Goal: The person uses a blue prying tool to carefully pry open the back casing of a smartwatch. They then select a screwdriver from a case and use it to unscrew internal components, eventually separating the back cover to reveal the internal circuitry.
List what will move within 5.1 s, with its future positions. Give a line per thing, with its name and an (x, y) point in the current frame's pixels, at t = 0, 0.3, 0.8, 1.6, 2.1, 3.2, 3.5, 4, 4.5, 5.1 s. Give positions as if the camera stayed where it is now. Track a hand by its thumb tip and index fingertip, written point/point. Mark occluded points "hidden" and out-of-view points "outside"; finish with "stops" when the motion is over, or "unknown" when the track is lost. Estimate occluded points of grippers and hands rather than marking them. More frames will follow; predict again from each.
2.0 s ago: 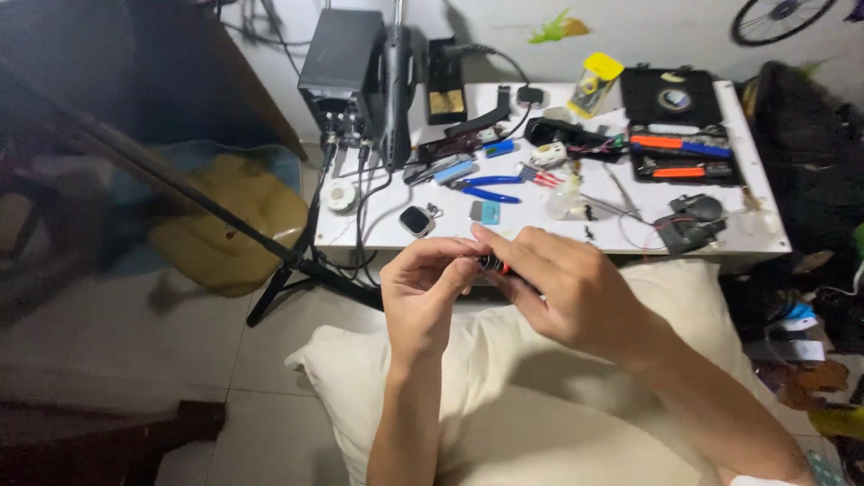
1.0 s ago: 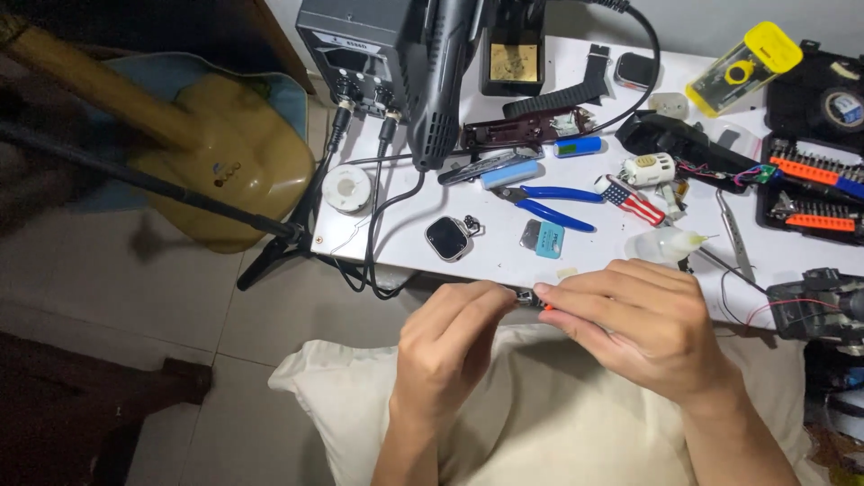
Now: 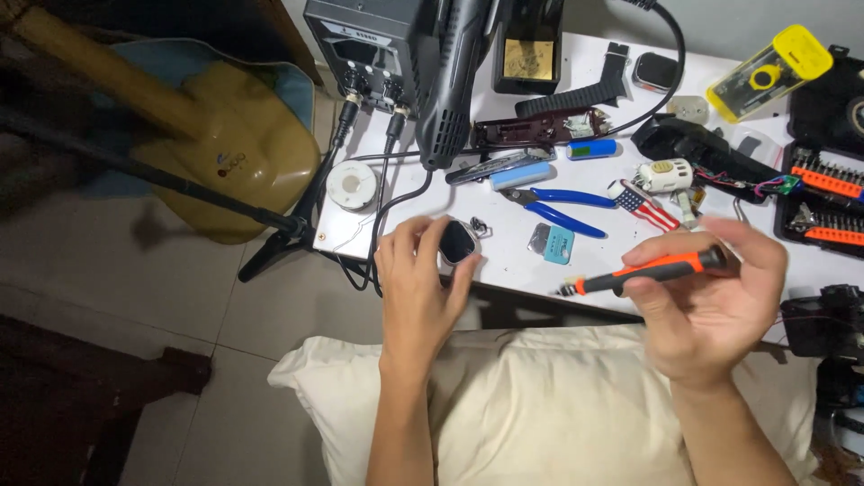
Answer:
orange and black screwdriver: (645, 273) (597, 217) (554, 188) (543, 200) (519, 240) (547, 248) (543, 267) (542, 239) (547, 248) (553, 258)
silver smartwatch body: (456, 243) (484, 258) (489, 259) (486, 260) stops
black smartwatch screen panel: (456, 243) (484, 258) (489, 259) (486, 260) stops
left hand: (477, 257)/(450, 222) (508, 272)/(482, 236) (505, 267)/(484, 233) (498, 267)/(480, 235) (493, 267)/(478, 233) (493, 272)/(477, 240) (494, 272)/(476, 239) (496, 275)/(478, 239) stops
right hand: (630, 280)/(705, 232) (612, 208)/(632, 183) (579, 162)/(572, 183) (537, 193)/(550, 226) (501, 228)/(528, 255) (539, 230)/(549, 264) (543, 248)/(543, 278) (541, 230)/(550, 258) (562, 256)/(543, 272) (566, 226)/(553, 258)

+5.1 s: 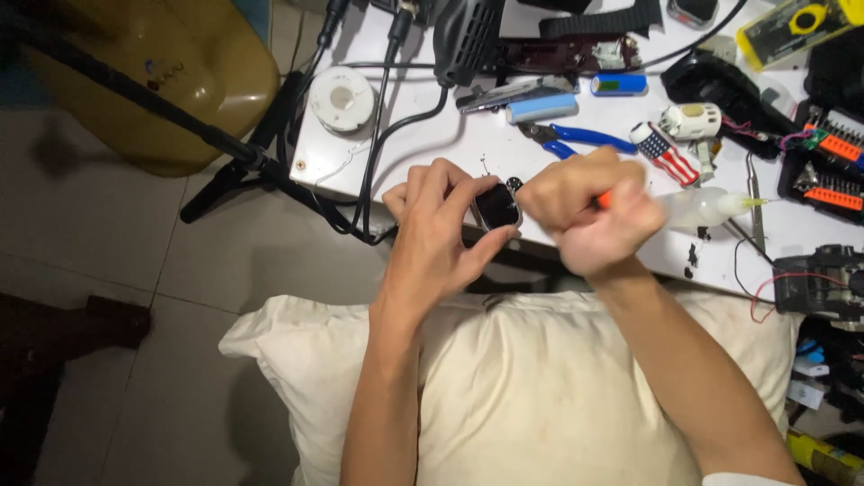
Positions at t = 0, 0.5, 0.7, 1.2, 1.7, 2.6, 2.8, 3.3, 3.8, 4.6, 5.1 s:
orange and black screwdriver: (603, 201) (594, 204) (590, 172) (622, 173) (564, 179) (580, 190) (544, 193) (541, 201) (563, 235) (557, 232) (562, 226)
left hand: (518, 226)/(494, 183) (517, 225)/(496, 179) (518, 223)/(495, 178) (518, 222)/(496, 177) (513, 222)/(494, 177) (508, 222)/(492, 178) (510, 223)/(494, 178) (512, 223)/(497, 180) (519, 232)/(500, 181) (510, 236)/(522, 188) (505, 223)/(518, 192)
right hand: (640, 160)/(592, 203) (624, 174)/(579, 209) (616, 149)/(585, 191) (652, 148)/(603, 194) (598, 144)/(567, 151) (588, 201)/(532, 187) (561, 200)/(541, 195) (560, 201)/(531, 191) (547, 228)/(530, 210) (549, 222)/(531, 204) (563, 225)/(542, 200)

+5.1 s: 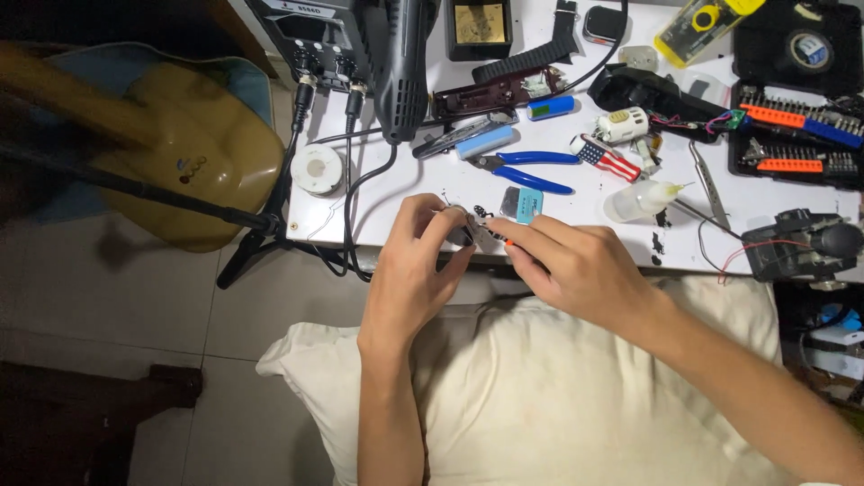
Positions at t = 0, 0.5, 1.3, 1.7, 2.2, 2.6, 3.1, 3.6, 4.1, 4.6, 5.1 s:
orange and black screwdriver: (510, 243) (565, 229) (552, 252) (524, 244) (523, 268) (524, 268) (522, 287) (529, 322) (530, 287) (545, 254) (551, 265)
silver smartwatch body: (462, 232) (475, 233) (524, 265) (538, 290) (552, 309) (555, 304) (553, 329) (487, 281) (506, 249) (517, 225) (518, 228)
black smartwatch screen panel: (459, 234) (461, 239) (497, 298) (506, 336) (511, 374) (513, 387) (520, 425) (425, 311) (439, 276) (459, 248) (466, 263)
left hand: (467, 248)/(466, 221) (489, 256)/(465, 247) (505, 302)/(490, 310) (497, 350)/(498, 348) (490, 383)/(496, 375) (499, 394)/(507, 399) (507, 434)/(516, 445) (427, 308)/(405, 275) (422, 276)/(426, 226) (445, 254)/(428, 202) (468, 262)/(462, 242)
right hand: (511, 242)/(489, 224) (519, 257)/(504, 203) (541, 297)/(505, 250) (564, 319)/(506, 282) (588, 330)/(511, 299) (594, 323)/(511, 283) (592, 354)/(505, 303) (517, 278)/(459, 293) (534, 238)/(470, 255) (537, 223)/(494, 227) (535, 250)/(504, 209)

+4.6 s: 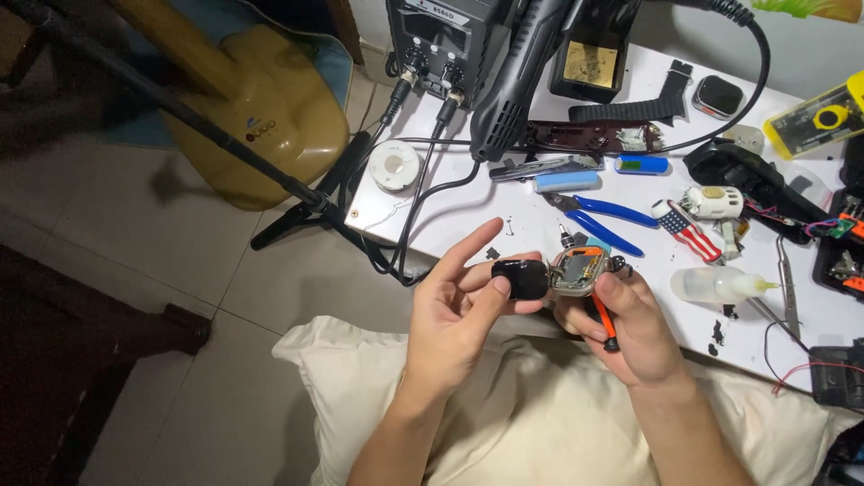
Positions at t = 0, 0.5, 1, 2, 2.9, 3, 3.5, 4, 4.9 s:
orange and black screwdriver: (599, 308) (604, 322) (574, 246) (587, 257) (618, 264) (622, 263) (642, 262) (634, 266) (633, 264)
silver smartwatch body: (578, 270) (579, 273) (583, 288) (596, 310) (615, 321) (618, 322) (631, 323) (624, 333) (635, 331)
black smartwatch screen panel: (520, 279) (529, 299) (559, 313) (558, 337) (559, 346) (564, 350) (559, 336) (554, 349) (559, 328)
left hand: (505, 281)/(500, 225) (531, 298)/(531, 276) (547, 327)/(555, 321) (546, 353)/(542, 361) (536, 347)/(513, 322) (545, 350)/(521, 313) (569, 367)/(543, 303) (564, 362)/(547, 334) (547, 339)/(542, 311)
right hand: (600, 275)/(551, 265) (594, 302)/(566, 250) (599, 321)/(559, 266) (611, 347)/(572, 286) (618, 359)/(595, 295) (620, 361)/(599, 295) (629, 367)/(617, 291) (634, 384)/(606, 302) (645, 367)/(609, 304)

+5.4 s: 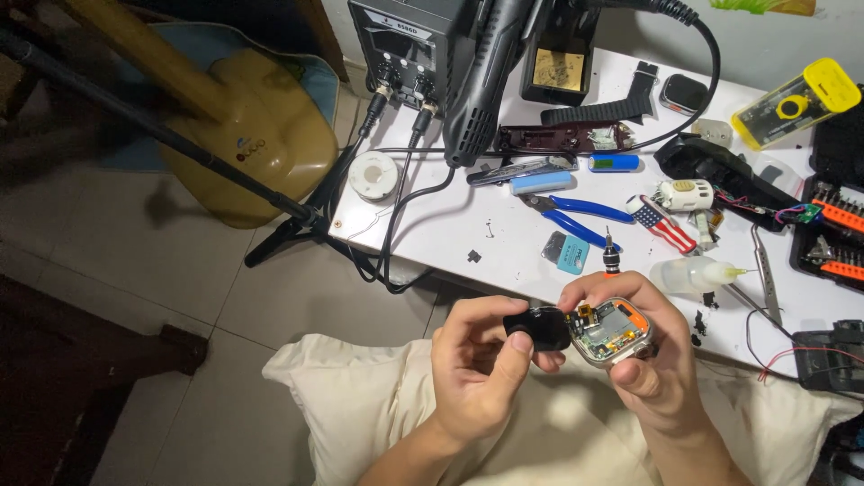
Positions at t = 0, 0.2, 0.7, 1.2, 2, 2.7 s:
orange and black screwdriver: (612, 262) (610, 260) (606, 276) (601, 279) (594, 286) (599, 294)
silver smartwatch body: (610, 332) (604, 326) (560, 271) (553, 273) (546, 283) (549, 290)
black smartwatch screen panel: (537, 329) (536, 326) (510, 259) (511, 259) (496, 272) (496, 275)
left hand: (525, 335)/(523, 311) (522, 329)/(522, 308) (499, 258)/(505, 248) (496, 257)/(501, 250) (510, 270)/(514, 260) (514, 285)/(494, 261)
right hand: (620, 367)/(590, 305) (612, 359)/(587, 300) (539, 297)/(564, 257) (532, 288)/(559, 252) (529, 298)/(549, 257) (530, 312)/(550, 261)

